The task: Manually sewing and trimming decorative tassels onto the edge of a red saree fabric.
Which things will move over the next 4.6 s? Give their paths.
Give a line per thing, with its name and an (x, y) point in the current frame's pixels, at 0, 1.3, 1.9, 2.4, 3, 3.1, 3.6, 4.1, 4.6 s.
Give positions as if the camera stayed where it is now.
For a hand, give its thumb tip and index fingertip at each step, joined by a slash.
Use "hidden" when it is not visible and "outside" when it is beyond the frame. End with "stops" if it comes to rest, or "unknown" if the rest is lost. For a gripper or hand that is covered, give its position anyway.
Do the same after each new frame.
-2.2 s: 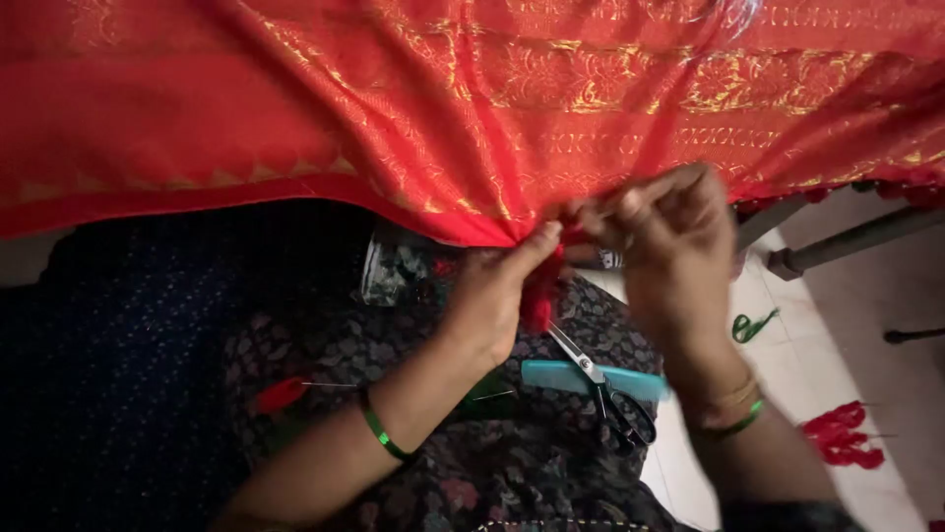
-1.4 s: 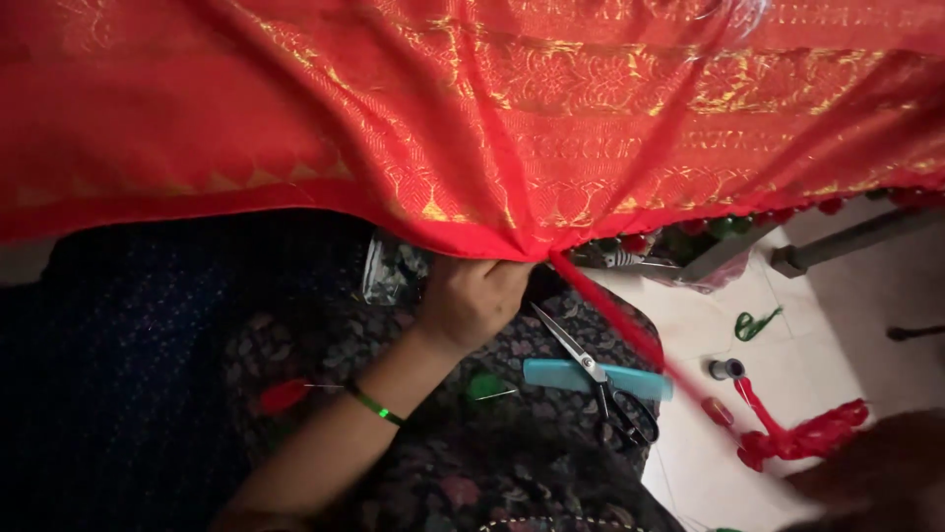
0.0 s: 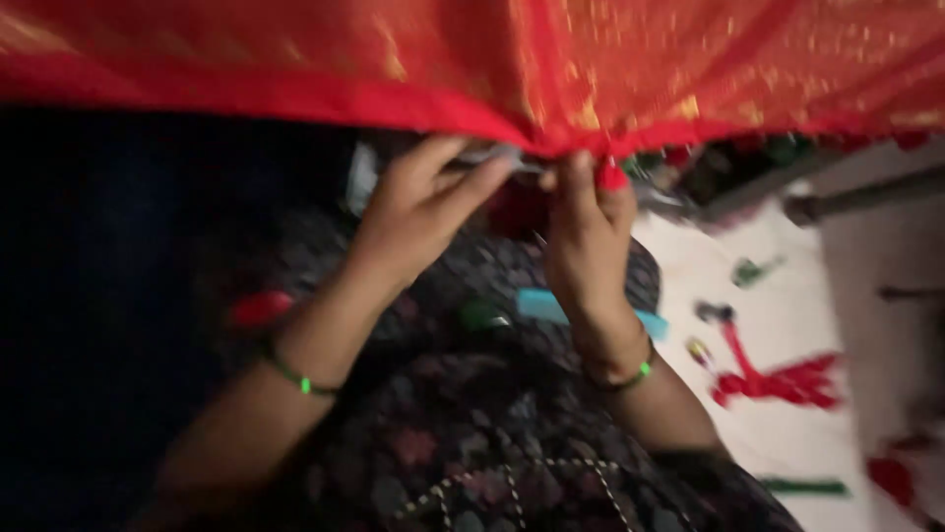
red saree with gold pattern: (495, 59) (515, 35) (520, 12) outside outside (521, 4) outside outside outside
light blue comb: (561, 309) (692, 264) (684, 199) (670, 240) (667, 245) (673, 203) (654, 253) (607, 322) (607, 322)
red tassel thread bundle: (520, 210) (527, 197) (533, 234) (541, 194) (548, 194) (517, 231) (522, 250) (528, 268) hidden
left hand: (490, 164)/(498, 138) (567, 136)/(576, 145) (575, 144)/(582, 153) (581, 136)/(586, 157) (575, 137)/(580, 152) (573, 138)/(579, 150) (566, 172)/(572, 190) (550, 214)/(560, 227) (569, 171)/(577, 166)
right hand: (583, 158)/(558, 170) (720, 285)/(720, 264) (691, 239)/(678, 203) (670, 236)/(657, 223) (655, 239)/(648, 225) (673, 226)/(670, 207) (675, 288)/(674, 258) (580, 167)/(559, 181) (579, 196)/(577, 172)

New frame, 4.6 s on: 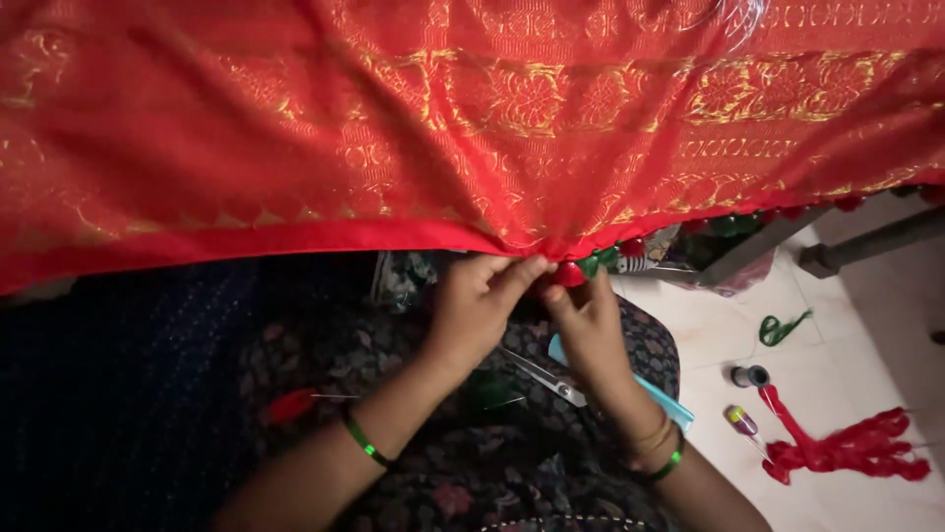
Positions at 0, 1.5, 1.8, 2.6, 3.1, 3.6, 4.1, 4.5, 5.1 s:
red saree with gold pattern: (472, 126) (466, 136) (486, 130) (452, 144) (437, 158) (451, 158) (440, 133) (415, 120) (443, 126)
red tassel thread bundle: hidden hidden (549, 353) (524, 324) (525, 317) (526, 309) (514, 314) (505, 318) (492, 323)
left hand: (536, 264)/(544, 258) (538, 275)/(540, 264) (535, 275)/(544, 279) (523, 273)/(540, 280) (514, 268)/(531, 275) (536, 279)/(542, 287) (527, 282)/(526, 264) (497, 267)/(496, 251) (511, 277)/(518, 272)
right hand: (551, 282)/(549, 262) (799, 3)/(811, 12) (565, 334)/(560, 323) (594, 354)/(588, 333) (562, 375)/(569, 325) (588, 363)/(576, 318) (505, 284)/(492, 267) (499, 255)/(477, 235) (566, 272)/(556, 248)

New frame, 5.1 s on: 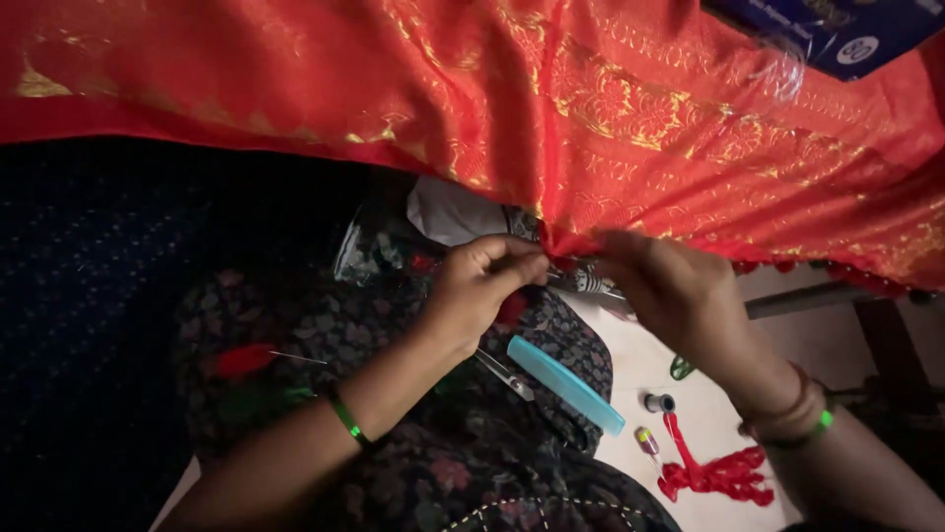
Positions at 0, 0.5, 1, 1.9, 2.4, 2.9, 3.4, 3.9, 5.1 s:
red tassel thread bundle: (512, 306) hidden hidden hidden hidden (498, 278) (513, 279) (513, 283) hidden
thin silver thread: hidden hidden hidden hidden (550, 247) (540, 274) (541, 270) (539, 242) (545, 250)
left hand: (540, 264)/(546, 261) (541, 261)/(530, 259) (538, 263)/(543, 258) (539, 266)/(544, 256) (544, 253)/(541, 250) (504, 208)/(500, 180) (479, 214)/(487, 215) (529, 246)/(521, 238) (538, 264)/(532, 263)
right hand: (610, 267)/(608, 243) (547, 243)/(538, 220) (573, 272)/(578, 248) (554, 226)/(547, 220) (568, 249)/(568, 245) (567, 244)/(561, 260) (571, 244)/(568, 257) (557, 249)/(555, 255) (564, 268)/(569, 246)

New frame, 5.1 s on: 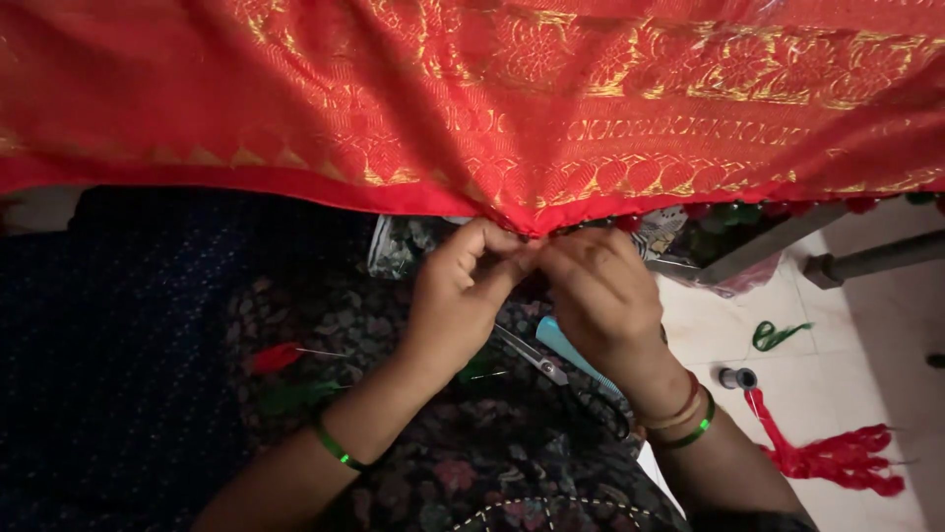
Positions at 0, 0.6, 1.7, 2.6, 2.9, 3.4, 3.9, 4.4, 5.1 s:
red saree with gold pattern: (480, 103) (491, 105) (539, 92) (559, 97) (492, 100) (451, 110) (474, 99) (506, 95) (495, 90)
thin silver thread: (532, 244) (542, 254) (562, 241) hidden hidden hidden (528, 238) (560, 259) (538, 238)
left hand: (530, 258)/(523, 257) (531, 268)/(529, 263) (529, 259)/(542, 232) (542, 251)/(540, 243) (532, 254)/(527, 250) (498, 253)/(489, 247) (521, 250)/(513, 246) (544, 263)/(535, 254) (507, 229)/(511, 225)
right hand: (553, 262)/(549, 239) (560, 258)/(563, 249) (581, 253)/(588, 241) (576, 269)/(572, 248) (557, 245)/(558, 221) (521, 250)/(514, 235) (558, 256)/(558, 237) (588, 262)/(596, 244) (579, 239)/(595, 243)

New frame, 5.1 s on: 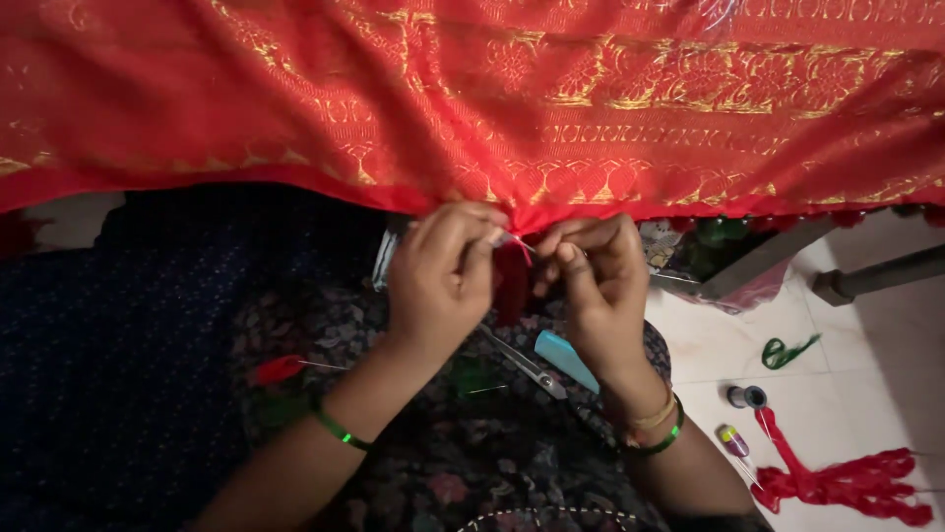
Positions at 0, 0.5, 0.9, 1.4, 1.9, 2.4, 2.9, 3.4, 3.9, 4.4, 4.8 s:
red saree with gold pattern: (472, 106) (462, 152) (462, 152) (462, 152) (442, 135) (446, 121) (454, 130) (450, 125) (456, 125) (464, 123) (476, 120)
black-handled scissors: (554, 387) (554, 387) (571, 389) (612, 372) (587, 326) (605, 321) (590, 319) (604, 330) (626, 285) (632, 281) (673, 311)
red tassel thread bundle: (511, 284) (511, 284) (511, 284) (511, 284) (490, 263) (485, 234) (497, 275) (481, 245) (483, 261) (487, 257) (494, 245)
thin silver thread: (521, 244) (522, 262) (516, 225) (496, 216) (484, 220) hidden hidden hidden hidden hidden hidden
left hand: (491, 235)/(494, 231) (498, 257)/(496, 256) (497, 244)/(497, 245) (486, 235)/(482, 235) (469, 229)/(463, 233) (447, 171)/(459, 167) (439, 181)/(456, 174) (481, 193)/(470, 206) (482, 205)/(487, 199) (491, 205)/(494, 207) (459, 259)/(451, 234)
right hand: (561, 245)/(576, 247) (565, 323)/(564, 316) (618, 467)/(613, 429) (633, 469)/(631, 447) (611, 415)/(617, 401) (617, 415)/(621, 388) (602, 413)/(606, 393) (608, 422)/(615, 392) (624, 369)/(656, 315) (636, 360)/(667, 326) (672, 390)/(700, 359)

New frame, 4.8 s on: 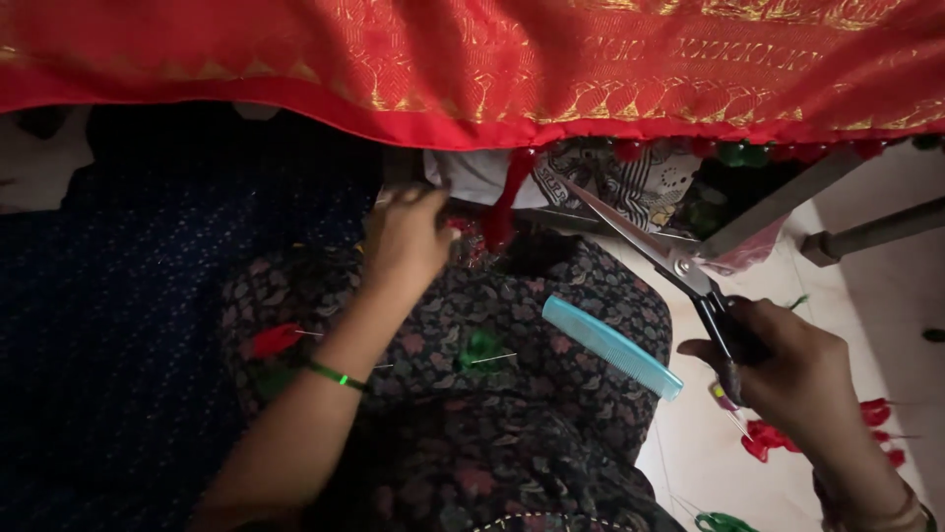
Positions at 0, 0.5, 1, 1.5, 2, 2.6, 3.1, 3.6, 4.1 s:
red saree with gold pattern: (487, 65) (476, 63) (493, 74) (493, 74) (493, 74) (493, 74) (493, 74) (522, 75) (526, 69)
black-handled scissors: (691, 275) (685, 294) (692, 258) (661, 230) (645, 235) (620, 360) (604, 366) (587, 372) (587, 372)
red tassel thread bundle: (506, 202) (506, 202) (524, 226) (524, 244) (525, 232) (446, 328) (447, 343) (510, 307) (595, 258)
left hand: (466, 221)/(457, 193) (492, 127)/(512, 136) (534, 184)/(544, 188) (533, 202)/(548, 211) (529, 199)/(543, 208) (435, 349)/(446, 353) (418, 343)/(433, 344) (554, 185)/(557, 147) (570, 178)/(581, 168)
right hand: (690, 355)/(719, 323) (685, 372)/(712, 355) (706, 337)/(737, 297) (689, 313)/(709, 249) (669, 312)/(696, 260) (642, 414)/(644, 395) (487, 327)/(472, 314) (600, 234)/(599, 216) (634, 260)/(637, 253)

